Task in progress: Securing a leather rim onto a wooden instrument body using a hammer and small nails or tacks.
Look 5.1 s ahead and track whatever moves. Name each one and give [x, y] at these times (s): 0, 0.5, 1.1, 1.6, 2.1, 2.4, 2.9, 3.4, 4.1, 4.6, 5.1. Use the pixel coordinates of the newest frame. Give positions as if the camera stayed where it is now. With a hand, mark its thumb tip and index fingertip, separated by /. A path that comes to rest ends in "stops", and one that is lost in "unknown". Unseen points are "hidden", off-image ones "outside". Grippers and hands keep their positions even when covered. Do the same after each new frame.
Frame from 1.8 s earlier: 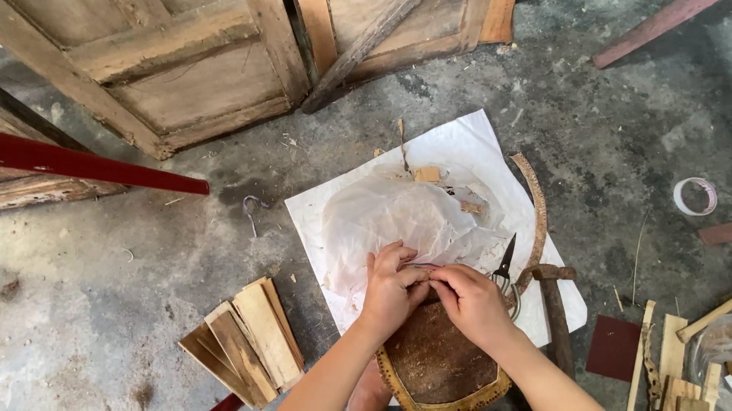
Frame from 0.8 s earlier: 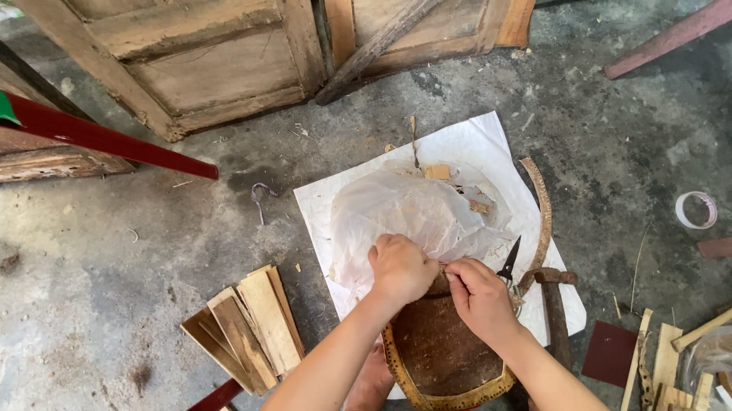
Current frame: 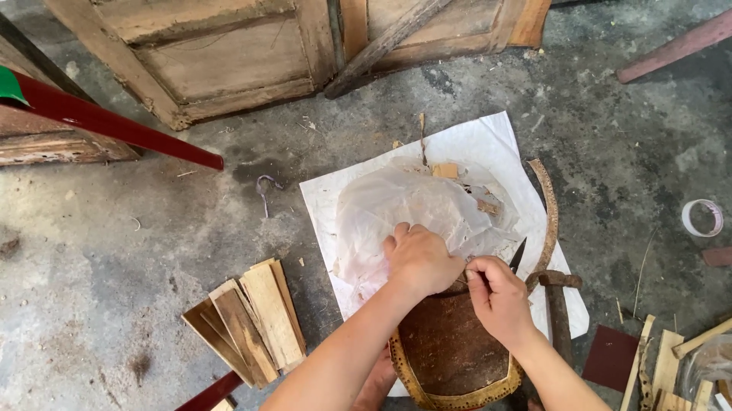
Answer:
rusty hammer: [558, 314] [558, 314] [558, 314] [558, 314] [558, 314] [558, 314] [558, 314] [560, 313] [571, 307] [494, 303] [493, 300]
perforated leather rim strip: [467, 267] [452, 268] [450, 267] [455, 265] [454, 264] [454, 264] [490, 282] [489, 282] [488, 282] [494, 284] [495, 283]
left hand: [453, 260]/[430, 263] [438, 268]/[430, 270] [437, 270]/[439, 258] [446, 274]/[450, 269] [447, 277]/[449, 270] [449, 277]/[449, 269] [453, 275]/[451, 269] [449, 279]/[448, 269] stops
right hand: [473, 277]/[469, 269] [461, 278]/[459, 267] [462, 278]/[459, 266] [460, 281]/[456, 272] [462, 279]/[459, 271] [461, 275]/[459, 269] [586, 307]/[596, 308] [546, 326]/[567, 313] [553, 340]/[552, 331] [499, 337]/[512, 304] [495, 336]/[509, 320]

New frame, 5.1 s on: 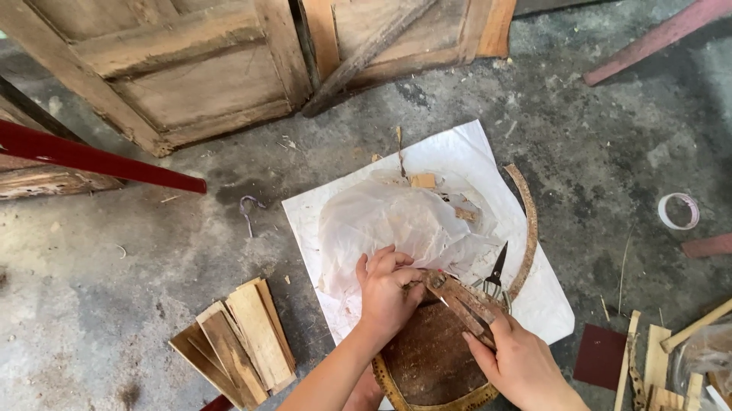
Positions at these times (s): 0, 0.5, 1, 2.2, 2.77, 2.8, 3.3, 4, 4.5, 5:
rusty hammer: [463, 306] [471, 306] [465, 309] [476, 306] [478, 316] [478, 315] [467, 300] [468, 302] [470, 305] [487, 302]
perforated leather rim strip: [467, 289] [431, 277] [427, 276] [431, 279] [430, 279] [429, 278] [429, 277] [430, 278] [428, 280] [439, 280]
right hand: [472, 342]/[485, 324] [483, 344]/[501, 329] [472, 343]/[474, 300] [489, 345]/[494, 300] [485, 356]/[481, 317] [486, 360]/[480, 326] [477, 338]/[490, 306] [480, 342]/[498, 329] [480, 345]/[480, 313] [493, 347]/[502, 308]

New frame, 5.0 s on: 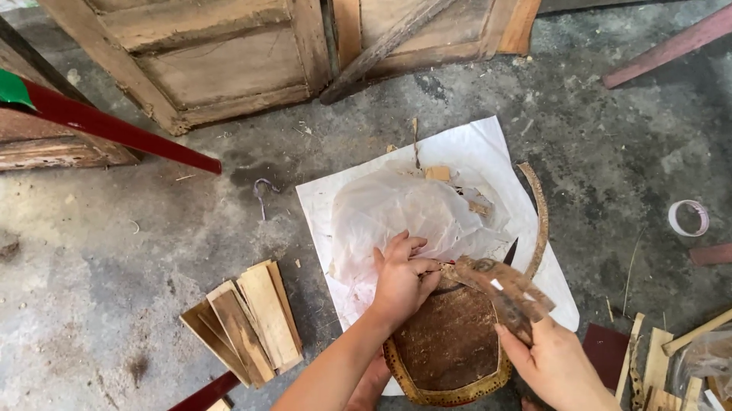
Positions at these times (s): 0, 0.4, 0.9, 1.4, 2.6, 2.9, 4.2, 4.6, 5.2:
rusty hammer: [503, 295] [477, 290] [486, 293] [480, 296] [558, 291] [570, 293] stops
black scissors: [509, 256] [509, 256] [509, 256] [509, 256] [509, 256] [509, 256] [516, 313] [508, 306] [519, 282]
perforated leather rim strip: [454, 272] [442, 268] [446, 270] [443, 270] [479, 279] stops
right hand: [506, 340]/[516, 303] [485, 328]/[503, 313] [499, 334]/[499, 296] [487, 334]/[502, 323] [540, 304]/[560, 299] [531, 298]/[546, 282] [500, 348]/[517, 343] [503, 342]/[512, 337] [505, 313]/[514, 313]

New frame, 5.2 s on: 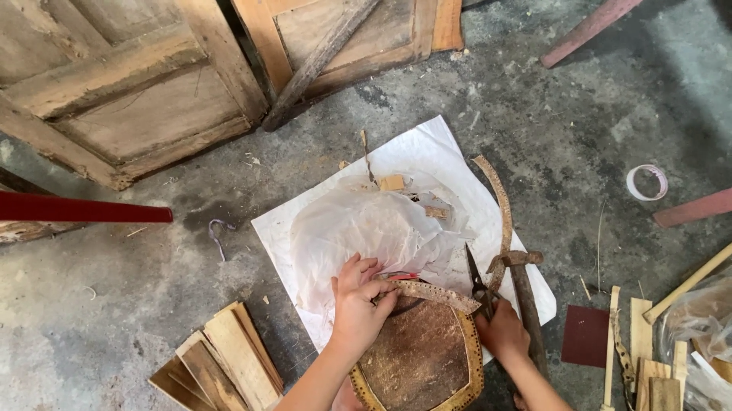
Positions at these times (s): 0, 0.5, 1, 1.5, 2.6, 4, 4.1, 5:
rusty hammer: [524, 292] [524, 292] [524, 292] [524, 292] [524, 292] [536, 291] [538, 290] [459, 315]
black scissors: [479, 288] [482, 286] [508, 306] [487, 322] [462, 286] stops
perforated leather rim strip: [438, 293] [436, 294] [436, 293] [435, 294] [437, 288] [440, 287] [439, 286] [412, 281]
long curved leather strip: [506, 213] [506, 213] [506, 213] [506, 213] [499, 198] [506, 228] stops
right hand: [482, 314]/[492, 312] [474, 307]/[493, 306] [503, 318]/[516, 329] [480, 347]/[497, 337] [496, 212]/[515, 193] [529, 305]/[547, 291] [531, 313]/[553, 303] [486, 356]/[481, 316]

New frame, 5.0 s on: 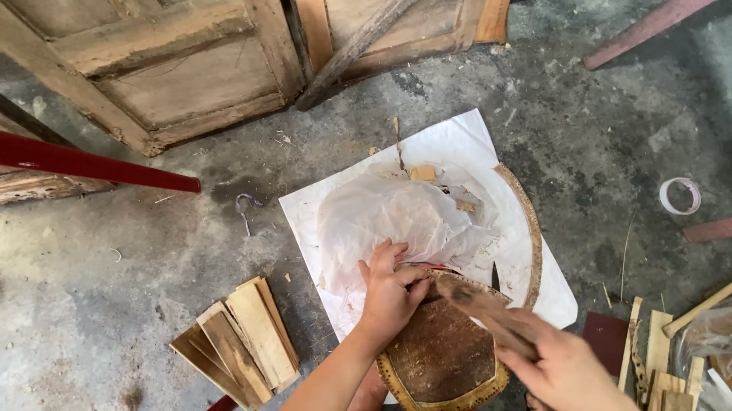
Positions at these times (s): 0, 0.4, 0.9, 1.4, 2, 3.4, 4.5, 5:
rusty hammer: [483, 313] [462, 301] [472, 298] [460, 304] [484, 302] [576, 282] [530, 304] [530, 304]
perforated leather rim strip: [437, 275] [429, 272] [431, 268] [462, 281] [440, 273] [463, 280] [462, 279] [424, 271]
left hand: [429, 287]/[427, 279] [427, 287]/[426, 277] [427, 282]/[428, 275] [425, 285]/[424, 278] [427, 283]/[428, 278] [428, 286]/[427, 273] [414, 274]/[408, 271] [413, 274]/[412, 271]
right hand: [508, 356]/[505, 316] [483, 343]/[492, 321] [493, 345]/[491, 297] [479, 344]/[495, 303] [497, 349]/[494, 316] [570, 303]/[593, 294] [549, 267]/[557, 252] [436, 279]/[429, 268]

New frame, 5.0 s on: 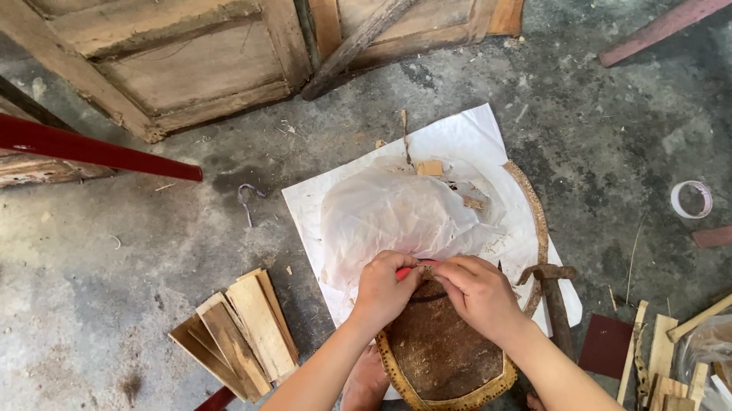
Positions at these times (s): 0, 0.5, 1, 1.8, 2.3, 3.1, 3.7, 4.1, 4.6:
perforated leather rim strip: [428, 271] [442, 266] [442, 267] [438, 268] [443, 270] [445, 270] [444, 269] [434, 270] [434, 269]
left hand: [417, 273]/[415, 270] [435, 266]/[425, 271] [431, 267]/[431, 264] [428, 274]/[422, 275] [424, 281]/[421, 275] [426, 280]/[427, 270] [425, 277]/[428, 265] [422, 274]/[426, 263] [422, 271]/[422, 269]
right hand: [441, 280]/[434, 268] [456, 273]/[450, 265] [455, 269]/[447, 268] [450, 280]/[445, 270] [454, 275]/[447, 265] [447, 276]/[443, 264] [441, 277]/[436, 264] [442, 276]/[438, 270] [445, 281]/[442, 272]

